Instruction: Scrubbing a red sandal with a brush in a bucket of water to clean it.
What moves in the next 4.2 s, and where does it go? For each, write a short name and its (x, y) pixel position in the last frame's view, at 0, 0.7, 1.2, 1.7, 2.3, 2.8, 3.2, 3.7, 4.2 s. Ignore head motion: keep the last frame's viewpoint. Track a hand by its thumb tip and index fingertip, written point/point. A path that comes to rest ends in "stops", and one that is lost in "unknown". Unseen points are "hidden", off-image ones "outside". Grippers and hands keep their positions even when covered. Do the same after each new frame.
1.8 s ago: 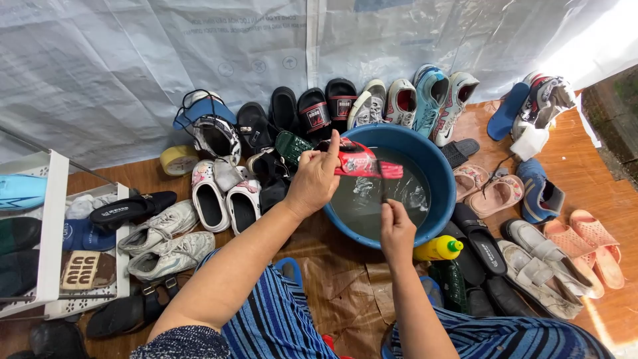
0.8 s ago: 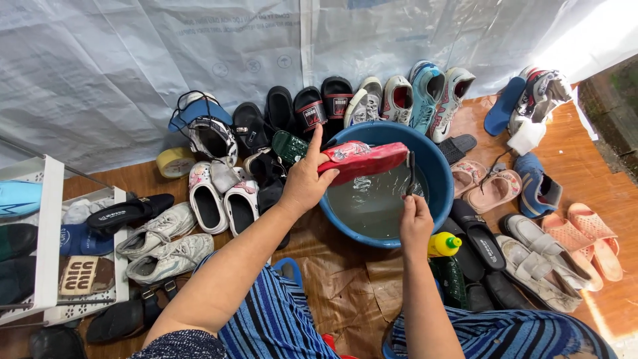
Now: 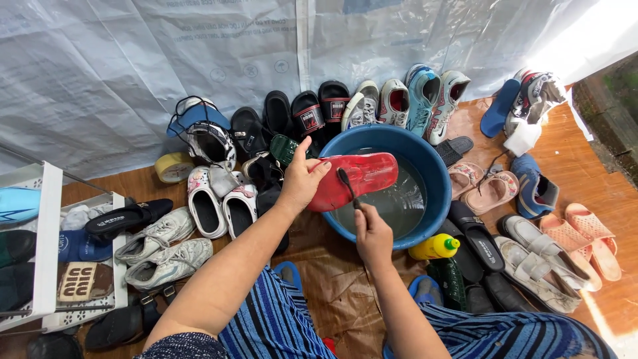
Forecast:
red slide sandal: (349, 179) (333, 176) (322, 167) (337, 177) (334, 167) (332, 166) (330, 165) (327, 161) (332, 163)
black toothbrush: (352, 193) (391, 204) (370, 184) (353, 179) (347, 180) (371, 178) (369, 180) (375, 178) (386, 181)
left hand: (328, 167)/(310, 139) (315, 167)/(290, 142) (307, 171)/(291, 144) (320, 178)/(307, 150) (315, 168)/(302, 143) (313, 169)/(302, 139) (310, 165)/(300, 140) (306, 159)/(296, 137) (305, 162)/(297, 138)
right hand: (357, 213)/(356, 209) (398, 218)/(398, 214) (377, 211)/(375, 195) (354, 208)/(357, 184) (353, 208)/(353, 187) (373, 205)/(375, 184) (372, 205)/(374, 185) (379, 204)/(381, 185) (387, 203)/(390, 189)

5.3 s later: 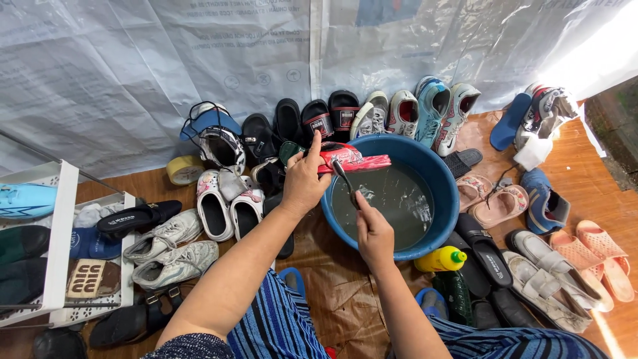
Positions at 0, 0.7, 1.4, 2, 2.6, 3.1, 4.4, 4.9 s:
red slide sandal: (345, 162) (346, 166) (354, 172) (348, 164) (354, 170) (352, 167) (381, 197) (341, 159)
black toothbrush: (349, 185) (366, 183) (361, 185) (371, 185) (387, 185) (395, 187) (375, 194) (379, 185)
left hand: (329, 175)/(315, 132) (332, 175)/(338, 139) (345, 184)/(363, 166) (330, 171)/(343, 148) (342, 179)/(359, 161) (335, 173)/(351, 155) (356, 192)/(349, 187) (340, 172)/(332, 157)
right hand: (360, 214)/(358, 194) (373, 208)/(373, 188) (375, 207)/(370, 189) (386, 208)/(380, 190) (399, 206)/(395, 188) (409, 207)/(404, 190) (376, 214)/(373, 205) (392, 207)/(388, 189)

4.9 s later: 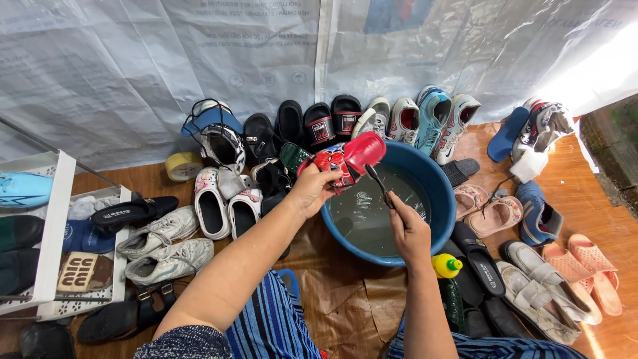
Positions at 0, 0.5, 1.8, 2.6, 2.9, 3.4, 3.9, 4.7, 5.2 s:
red slide sandal: (344, 161) (350, 162) (358, 167) (352, 173) (346, 168) (352, 170) (349, 168) (348, 173) (346, 168)
black toothbrush: (382, 187) (381, 191) (414, 181) (375, 190) (394, 186) (373, 190) (384, 185) (379, 185) (365, 196)
left hand: (343, 173)/(335, 158) (337, 165)/(330, 152) (336, 164)/(333, 159) (341, 174)/(339, 164) (343, 177)/(340, 168) (348, 182)/(346, 175) (360, 197)/(346, 194) (352, 199)/(340, 201) (353, 199)/(339, 195)
right hand: (394, 209)/(391, 191) (393, 211)/(389, 194) (413, 206)/(416, 190) (381, 213)/(381, 196) (399, 211)/(400, 196) (378, 213)/(378, 196) (387, 207)/(387, 193) (384, 209)/(386, 194) (369, 214)/(370, 200)

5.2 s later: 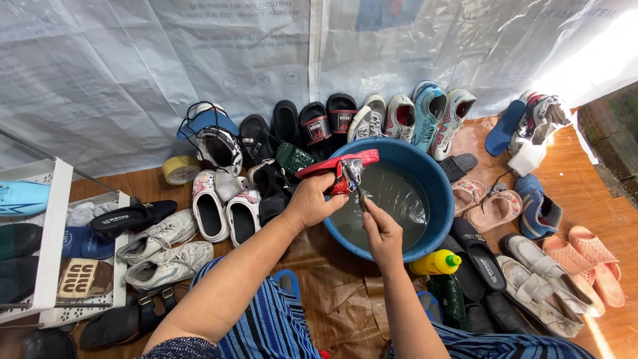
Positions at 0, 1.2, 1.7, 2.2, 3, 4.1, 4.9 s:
black toothbrush: (360, 195) (360, 192) (387, 185) (383, 194) (366, 186) (365, 188) (392, 186)
left hand: (347, 199)/(334, 196) (344, 193)/(333, 193) (345, 191)/(335, 196) (344, 190)/(335, 193) (342, 198)/(330, 201) (344, 198)/(332, 200) (340, 186)/(330, 191)
right hand: (365, 214)/(365, 200) (365, 212)/(364, 198) (389, 207)/(390, 195) (386, 208)/(384, 201) (370, 212)/(370, 198) (369, 211)/(370, 196) (393, 209)/(395, 198)

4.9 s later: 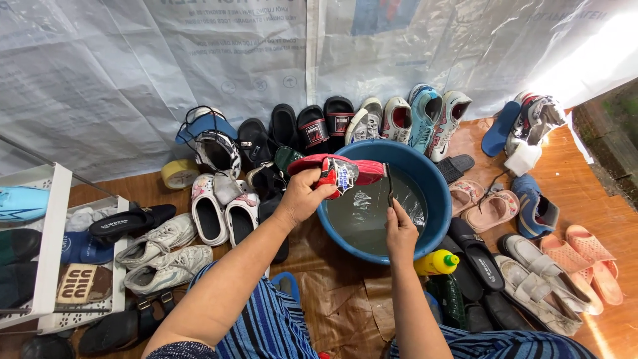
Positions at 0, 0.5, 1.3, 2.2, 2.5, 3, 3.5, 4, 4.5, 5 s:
red slide sandal: (338, 172) (332, 181) (324, 172) (322, 177) (329, 182) (330, 181) (330, 180) (329, 179) (337, 184) (334, 184)
black toothbrush: (390, 187) (378, 191) (386, 188) (380, 196) (375, 191) (372, 189) (359, 193) (347, 199) (352, 197) (373, 194)
left hand: (337, 187)/(327, 193) (322, 165)/(322, 167) (308, 157)/(307, 156) (305, 155)/(303, 157) (319, 163)/(318, 165) (318, 162)/(318, 163) (317, 161)/(316, 163) (317, 160)/(316, 159) (326, 167)/(326, 167) (330, 159)/(331, 167)
right hand: (390, 210)/(392, 199) (383, 214)/(382, 197) (393, 213)/(391, 195) (391, 216)/(387, 199) (386, 215)/(382, 197) (379, 215)/(378, 197) (370, 218)/(368, 200) (361, 222)/(356, 206) (364, 215)/(359, 199) (354, 212)/(369, 195)

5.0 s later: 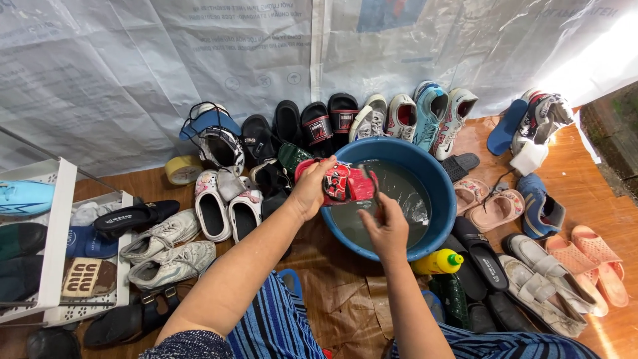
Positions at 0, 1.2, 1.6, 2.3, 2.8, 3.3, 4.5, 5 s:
red slide sandal: (338, 182) (351, 202) (353, 213) (326, 166) (319, 161) (317, 161) (327, 171) (330, 166)
black toothbrush: (377, 193) (414, 145) (386, 187) (368, 186) (344, 198) (361, 188) (363, 189) (358, 195)
left hand: (335, 157)/(336, 165) (375, 211)/(365, 197) (339, 168)/(377, 197) (335, 187)/(347, 152) (327, 157)/(337, 145) (330, 157)/(339, 146) (347, 172)/(357, 159) (344, 202)/(353, 197)
right hand: (358, 210)/(373, 194) (401, 170)/(394, 176) (375, 194)/(370, 197) (377, 214)/(376, 190) (357, 221)/(355, 202) (370, 215)/(370, 195) (373, 216)/(372, 198) (368, 218)/(366, 199)

